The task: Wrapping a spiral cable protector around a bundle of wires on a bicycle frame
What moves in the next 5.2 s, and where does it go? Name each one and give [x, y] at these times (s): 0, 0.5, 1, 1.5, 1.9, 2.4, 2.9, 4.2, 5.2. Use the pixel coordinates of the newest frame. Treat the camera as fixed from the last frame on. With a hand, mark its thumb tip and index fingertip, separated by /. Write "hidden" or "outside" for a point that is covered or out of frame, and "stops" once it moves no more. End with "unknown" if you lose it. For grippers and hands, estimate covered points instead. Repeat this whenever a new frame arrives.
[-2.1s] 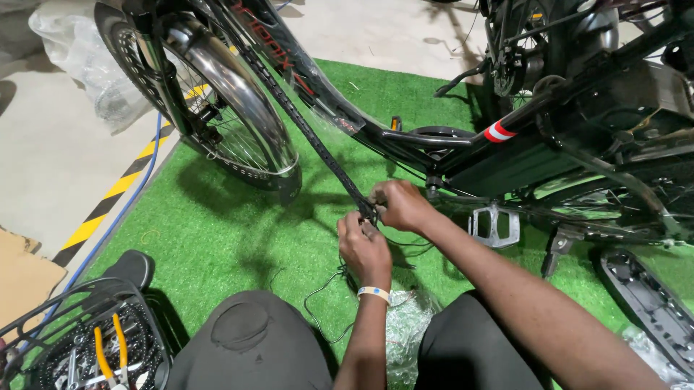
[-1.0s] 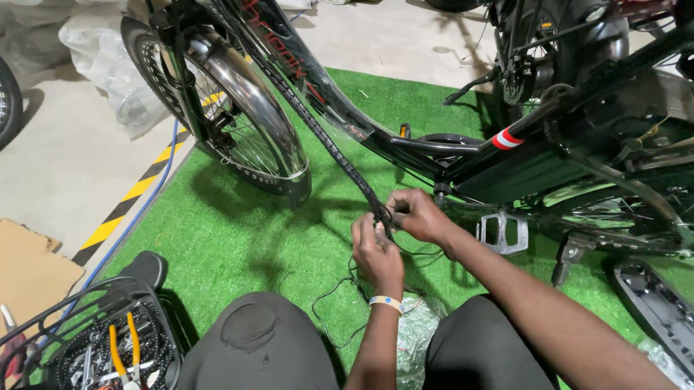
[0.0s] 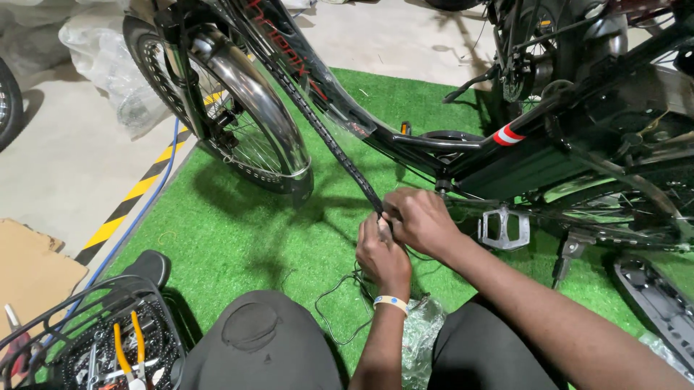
black spiral-wrapped wire bundle: [345, 161] [352, 155] [361, 154] [360, 163] [366, 161] [358, 164] [356, 160] [334, 173] [338, 160]
left hand: [382, 224]/[379, 214] [387, 219]/[390, 209] [400, 211]/[400, 197] [393, 208]/[395, 198] [398, 207]/[400, 198] [398, 211]/[395, 205] [397, 213]/[399, 207] [388, 225]/[391, 216] [391, 207]/[389, 196]
right hand: [390, 220]/[392, 218] [394, 206]/[398, 197] [405, 207]/[400, 194] [414, 211]/[421, 212] [424, 222]/[421, 211] [412, 214]/[408, 202] [414, 204]/[411, 201] [402, 222]/[403, 216] [410, 191]/[388, 185]

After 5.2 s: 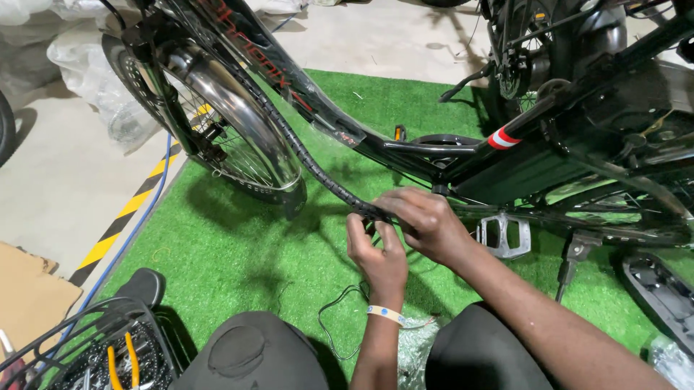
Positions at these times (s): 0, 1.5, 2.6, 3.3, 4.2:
black spiral-wrapped wire bundle: [323, 179] [322, 183] [329, 184] [342, 176] [342, 177]
left hand: [381, 224]/[379, 213] [381, 234]/[373, 226] [378, 248]/[382, 235] [383, 243]/[382, 230] [386, 241]/[386, 229]
right hand: [399, 207]/[376, 203] [394, 234]/[388, 231] [384, 234]/[383, 232] [391, 229]/[393, 219] [396, 227]/[393, 219]

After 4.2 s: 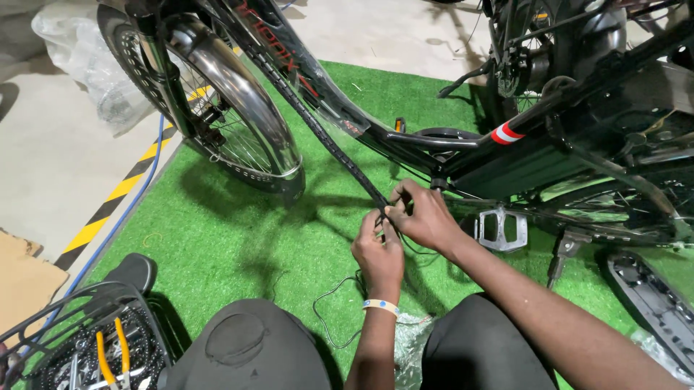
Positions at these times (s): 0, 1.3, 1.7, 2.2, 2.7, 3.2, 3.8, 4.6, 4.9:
left hand: [384, 225]/[385, 213] [377, 224]/[377, 217] [388, 219]/[389, 213] [383, 227]/[383, 217] [388, 231]/[385, 221] [378, 232]/[383, 228] [380, 230]/[382, 231] [396, 227]/[399, 228] [398, 226]/[403, 224]
right hand: [395, 212]/[392, 204] [387, 218]/[396, 215] [392, 215]/[403, 217] [398, 222]/[395, 216] [399, 228]/[395, 216] [388, 220]/[392, 219] [389, 222]/[392, 221] [408, 219]/[395, 209] [399, 220]/[391, 211]

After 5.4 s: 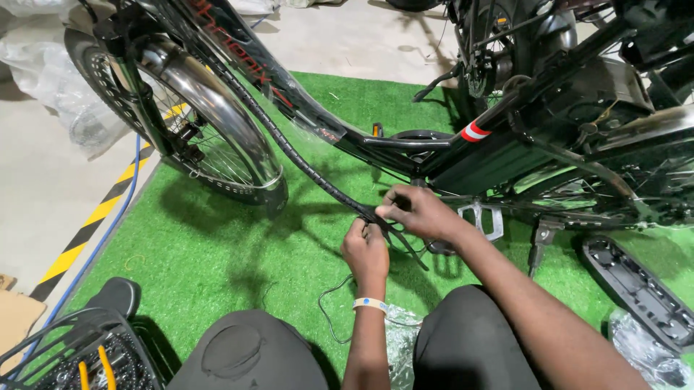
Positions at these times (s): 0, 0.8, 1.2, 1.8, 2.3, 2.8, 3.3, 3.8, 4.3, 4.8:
black spiral-wrapped wire bundle: [319, 181] [324, 181] [341, 160] [312, 154] [291, 165] [289, 165] [302, 156] [330, 152] [326, 166] [316, 177]
left hand: [373, 230]/[378, 224] [384, 212]/[386, 202] [385, 209]/[381, 205] [372, 209]/[374, 216] [358, 213]/[364, 214] [347, 212]/[350, 212] [348, 200]/[341, 202] [359, 205]/[355, 201] [355, 210]/[355, 204] [353, 215]/[351, 214]
right hand: [383, 215]/[387, 210] [410, 218]/[413, 221] [399, 211]/[397, 201] [374, 197]/[370, 201] [350, 198]/[358, 203] [342, 198]/[347, 201] [357, 202]/[359, 202] [369, 207]/[369, 201] [365, 214]/[361, 205] [361, 208]/[363, 209]

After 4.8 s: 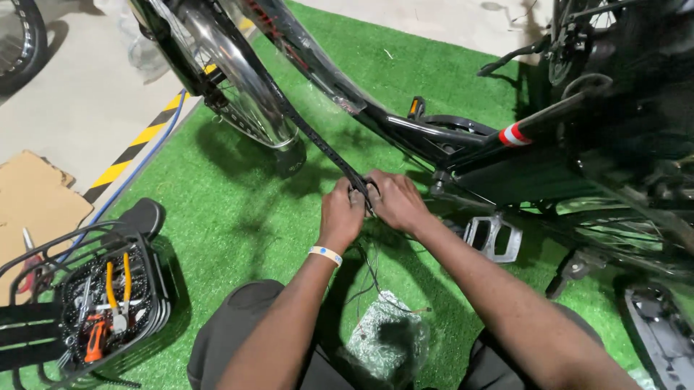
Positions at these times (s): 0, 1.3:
black spiral-wrapped wire bundle: [326, 149] [313, 171]
left hand: [357, 194]/[357, 192] [357, 212]/[352, 208]
right hand: [368, 188]/[371, 189] [367, 205]/[367, 205]

